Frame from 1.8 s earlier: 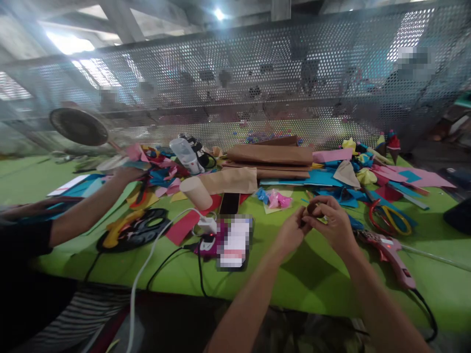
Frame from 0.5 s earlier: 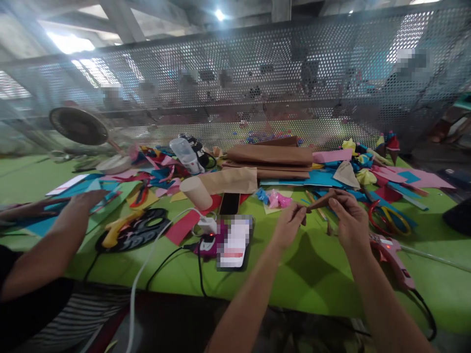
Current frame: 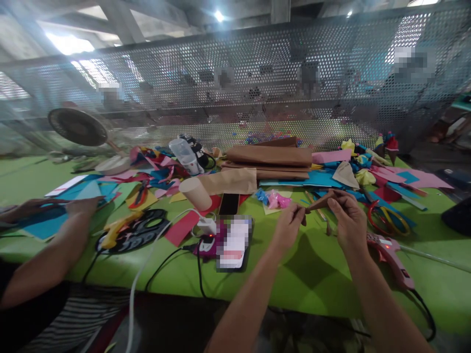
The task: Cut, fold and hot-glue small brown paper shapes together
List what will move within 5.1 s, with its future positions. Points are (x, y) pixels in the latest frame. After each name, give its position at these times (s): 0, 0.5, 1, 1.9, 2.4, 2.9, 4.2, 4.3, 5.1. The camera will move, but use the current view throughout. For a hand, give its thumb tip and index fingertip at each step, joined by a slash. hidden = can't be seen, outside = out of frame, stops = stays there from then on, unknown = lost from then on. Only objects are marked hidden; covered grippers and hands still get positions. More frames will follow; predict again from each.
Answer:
small brown paper cone: (319, 203) (320, 203) (317, 206) (321, 205) (317, 204) (313, 206) (308, 210) (308, 209) (307, 205)
left hand: (304, 209)/(305, 218) (307, 211)/(309, 215) (305, 210)/(309, 220) (311, 214)/(309, 221) (305, 211)/(306, 219) (300, 208)/(302, 216) (310, 216)/(311, 214) (310, 216)/(310, 213) (303, 207)/(303, 209)
right hand: (330, 200)/(331, 207) (332, 199)/(332, 208) (328, 201)/(329, 209) (331, 200)/(329, 202) (328, 201)/(326, 205) (321, 205)/(321, 204) (309, 214)/(309, 209) (310, 214)/(311, 207) (313, 214)/(315, 212)

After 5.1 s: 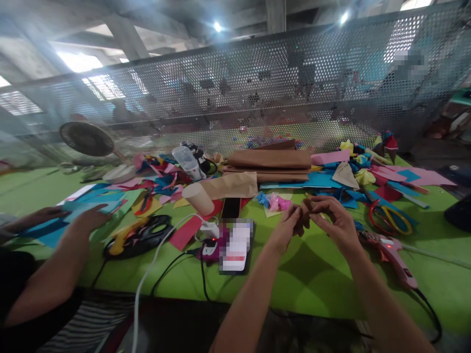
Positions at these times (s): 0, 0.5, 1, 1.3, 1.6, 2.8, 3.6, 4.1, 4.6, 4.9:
right hand: (312, 215)/(315, 214) (313, 214)/(317, 216) (316, 212)/(316, 215) (309, 215)/(313, 215) (312, 211)/(316, 215) (322, 203)/(323, 206) (321, 203)/(323, 206) (319, 205)/(323, 210) (311, 212)/(315, 215) (313, 210)/(315, 213)

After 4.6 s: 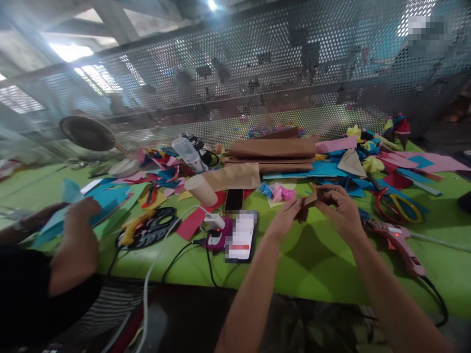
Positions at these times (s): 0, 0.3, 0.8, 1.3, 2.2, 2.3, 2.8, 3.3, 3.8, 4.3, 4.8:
small brown paper cone: (310, 199) (311, 200) (312, 201) (313, 200) (314, 197) (314, 196) (318, 197) (321, 196) (318, 194) (317, 195) (313, 197)
left hand: (303, 199)/(310, 207) (302, 199)/(311, 205) (303, 199)/(313, 204) (297, 196)/(312, 203) (302, 209)/(311, 197) (303, 208)/(311, 196) (306, 209)/(315, 197) (303, 210)/(311, 191) (301, 210)/(309, 191) (306, 208)/(310, 193) (309, 204)/(312, 209)
right hand: (316, 201)/(319, 204) (318, 200)/(319, 203) (318, 199)/(321, 201) (318, 200)/(321, 201) (321, 197)/(322, 197) (321, 197)/(322, 197) (323, 199)/(325, 202) (327, 192)/(324, 201) (320, 197)/(320, 196) (322, 196)/(324, 204) (317, 199)/(319, 202)

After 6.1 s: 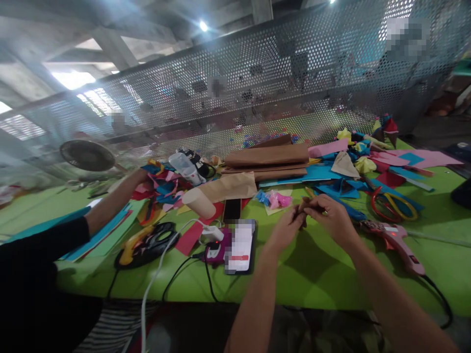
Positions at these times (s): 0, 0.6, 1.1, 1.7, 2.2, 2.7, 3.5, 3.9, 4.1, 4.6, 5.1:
small brown paper cone: (305, 206) (304, 203) (305, 203) (305, 204) (305, 204) (307, 205) (313, 203) stops
left hand: (306, 213)/(307, 215) (306, 213)/(307, 205) (309, 215)/(309, 211) (302, 211)/(306, 214) (300, 209)/(302, 207) (307, 211)/(313, 208) (303, 209)/(306, 219) (304, 212)/(308, 220) stops
right hand: (307, 207)/(309, 211) (311, 209)/(313, 201) (309, 211)/(308, 210) (308, 215)/(310, 215) (309, 211)/(311, 210) (309, 208)/(310, 204) (321, 198)/(323, 203) (321, 196)/(323, 201) (320, 198)/(320, 202) (322, 197)/(322, 201) (319, 198)/(319, 205)

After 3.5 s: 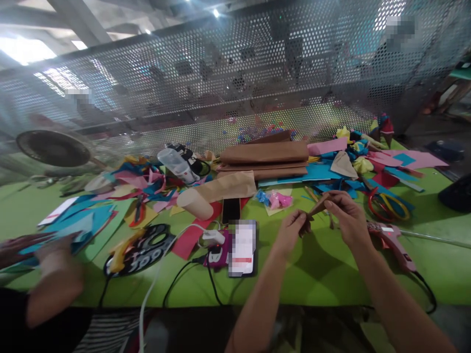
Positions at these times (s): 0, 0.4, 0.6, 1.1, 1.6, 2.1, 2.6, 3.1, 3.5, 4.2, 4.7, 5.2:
left hand: (308, 214)/(311, 222) (309, 216)/(312, 223) (310, 216)/(312, 225) (313, 218)/(315, 225) (307, 219)/(314, 223) (312, 215)/(316, 214) (309, 215)/(314, 211) (311, 215)/(314, 204) (309, 216)/(312, 203) stops
right hand: (326, 202)/(327, 206) (327, 201)/(327, 205) (326, 202)/(325, 206) (327, 201)/(326, 205) (324, 203)/(324, 209) (314, 214)/(315, 215) (315, 213)/(316, 215) (316, 212)/(317, 216) (315, 213)/(316, 217) (312, 216)/(311, 213) (318, 216)/(317, 208) (316, 214)/(315, 216)

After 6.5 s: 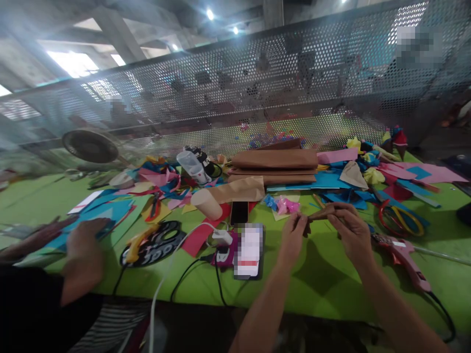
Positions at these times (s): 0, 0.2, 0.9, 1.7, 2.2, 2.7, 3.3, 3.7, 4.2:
small brown paper cone: (321, 214) (321, 214) (326, 211) (326, 221) (330, 218) (329, 216) (326, 214) (325, 217) (314, 223)
left hand: (306, 214)/(307, 225) (308, 216)/(308, 226) (309, 218)/(310, 225) (314, 233)/(317, 234) (315, 230)/(322, 230) (317, 228)/(321, 227) (312, 223)/(315, 227) (314, 223)/(320, 231) (325, 234)/(319, 225)
right hand: (329, 216)/(328, 219) (331, 215)/(329, 217) (336, 210)/(334, 213) (333, 213)/(331, 220) (338, 208)/(335, 213) (340, 207)/(333, 212) (337, 208)/(331, 214) (334, 211)/(330, 216) (316, 227)/(313, 230)

